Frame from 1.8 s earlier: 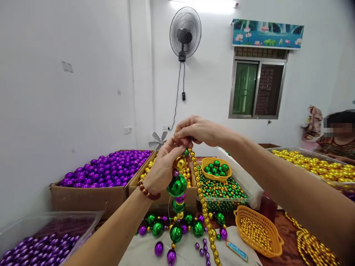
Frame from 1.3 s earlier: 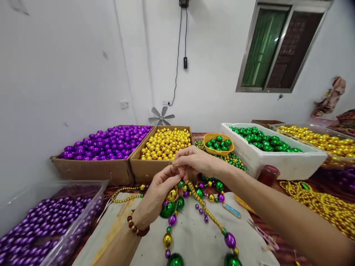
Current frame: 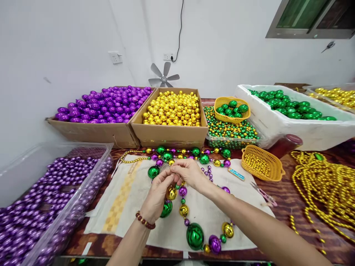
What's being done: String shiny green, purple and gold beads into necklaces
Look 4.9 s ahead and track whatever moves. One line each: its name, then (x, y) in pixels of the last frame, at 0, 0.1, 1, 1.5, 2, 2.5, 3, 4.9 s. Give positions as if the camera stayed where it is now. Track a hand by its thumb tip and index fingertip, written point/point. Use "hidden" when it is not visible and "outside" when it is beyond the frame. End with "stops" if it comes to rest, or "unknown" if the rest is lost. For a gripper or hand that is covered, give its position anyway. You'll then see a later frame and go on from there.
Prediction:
green, purple and gold bead necklace: (189, 207) (188, 207) (198, 196) (195, 193) (186, 198) (183, 199) (182, 212) (189, 199)
left hand: (177, 173)/(178, 177) (177, 174)/(178, 178) (169, 177)/(167, 180) (164, 181)/(162, 184) (158, 182)/(157, 185) (153, 192)/(153, 197) (152, 211)/(152, 218) (150, 207)/(148, 212)
right hand: (172, 169)/(171, 174) (172, 169)/(171, 175) (173, 195)/(168, 197) (168, 190)/(165, 191) (179, 185)/(172, 185) (168, 187)/(167, 190) (172, 209)/(171, 214) unknown

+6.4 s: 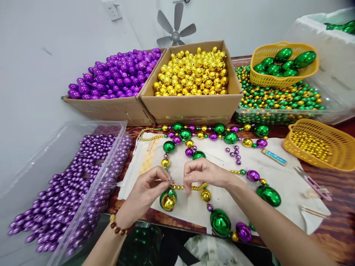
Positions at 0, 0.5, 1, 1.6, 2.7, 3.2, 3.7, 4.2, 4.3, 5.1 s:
green, purple and gold bead necklace: (206, 191) (205, 190) (204, 188) (205, 183) (201, 183) (198, 188) (197, 188) (201, 186) (203, 186) (206, 186)
left hand: (169, 182)/(166, 184) (166, 179)/(166, 182) (165, 177)/(167, 176) (164, 183)/(166, 181) (165, 183)/(164, 182) (162, 179)/(160, 179) (160, 170)/(158, 175) (175, 171)/(173, 167) (176, 171)/(174, 170) (173, 171)/(172, 172)
right hand: (184, 178)/(187, 184) (170, 175)/(169, 175) (178, 165)/(177, 167) (172, 176)/(168, 179) (227, 159)/(222, 155) (178, 173)/(181, 180) (192, 168)/(193, 176) (186, 172)/(189, 176) (183, 160)/(186, 164) (174, 163)/(173, 160)

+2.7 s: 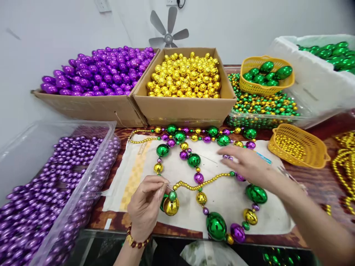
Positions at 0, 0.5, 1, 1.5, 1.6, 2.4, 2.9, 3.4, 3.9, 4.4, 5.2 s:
green, purple and gold bead necklace: (201, 188) (199, 192) (199, 193) (202, 191) (202, 190) (205, 190) (204, 198) (204, 197) (203, 190) (203, 199) (205, 195)
left hand: (163, 189)/(162, 188) (159, 185)/(158, 185) (158, 176)/(155, 181) (172, 175)/(171, 172) (174, 175)/(172, 174) (171, 175)/(169, 177) (171, 180)/(167, 180) (169, 176)/(168, 178) (163, 176)/(162, 172) (161, 170)/(158, 167) (167, 176)/(167, 176)
right hand: (224, 161)/(219, 157) (177, 177)/(181, 185) (193, 172)/(194, 180) (186, 176)/(189, 180) (182, 164)/(185, 168) (172, 167)/(170, 164) (181, 182)/(177, 187) (177, 171)/(174, 175) (191, 173)/(191, 178) (198, 195)/(195, 200) (176, 168)/(171, 169)

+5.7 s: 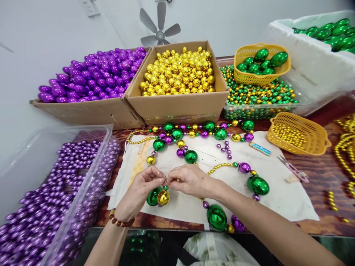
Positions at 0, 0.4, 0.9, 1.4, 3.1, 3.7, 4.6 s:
green, purple and gold bead necklace: (204, 196) (201, 190) (202, 190) (200, 194) (201, 184) stops
pink-handled thread snips: (294, 169) (294, 169) (294, 169) (294, 169) hidden (179, 174) (177, 175)
left hand: (165, 178)/(161, 179) (161, 177)/(161, 177) (159, 173)/(156, 172) (168, 172)/(165, 173) (168, 163)/(165, 164) stops
right hand: (172, 181)/(170, 184) (165, 176)/(161, 178) (191, 180)/(189, 181) (180, 178)/(181, 180) unknown

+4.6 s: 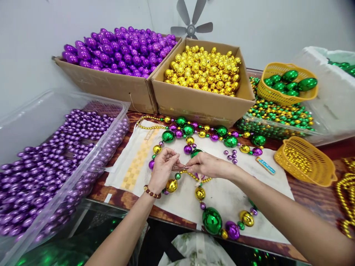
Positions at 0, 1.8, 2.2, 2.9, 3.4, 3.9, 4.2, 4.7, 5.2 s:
green, purple and gold bead necklace: (200, 185) (200, 180) (200, 180) (200, 182) (202, 161) (200, 155) (200, 155) (199, 148) (198, 147)
blue and orange lighter: (266, 166) (266, 166) (268, 162) (243, 158) (204, 136) (206, 129) (204, 125) (201, 121) (196, 118)
pink-handled thread snips: (187, 168) (282, 194) (282, 194) (282, 194) (282, 194) (282, 194) (282, 194) (282, 194) hidden
right hand: (188, 170)/(190, 176) (165, 257)/(157, 251) (270, 165)/(267, 162) (242, 162)/(239, 156) (202, 139)/(198, 138) (200, 132)/(202, 131) (201, 128)/(200, 131) (203, 118)/(200, 127) (198, 113)/(196, 126)

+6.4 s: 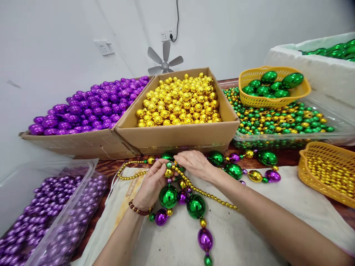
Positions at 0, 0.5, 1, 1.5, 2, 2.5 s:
green, purple and gold bead necklace: (194, 194) (195, 194) (195, 195) (198, 201) (206, 225) (213, 229)
blue and orange lighter: hidden hidden hidden (189, 173) (200, 182) (281, 188)
left hand: (166, 165)/(169, 163) (168, 165)/(171, 163) (168, 165)/(171, 163) (165, 176)/(169, 172) (174, 196)/(181, 184) (183, 212)/(183, 196)
right hand: (175, 157)/(184, 167) (175, 158)/(184, 165) (177, 158)/(185, 162) (179, 184)/(184, 182) (194, 197)/(198, 195) (280, 197)/(274, 187)

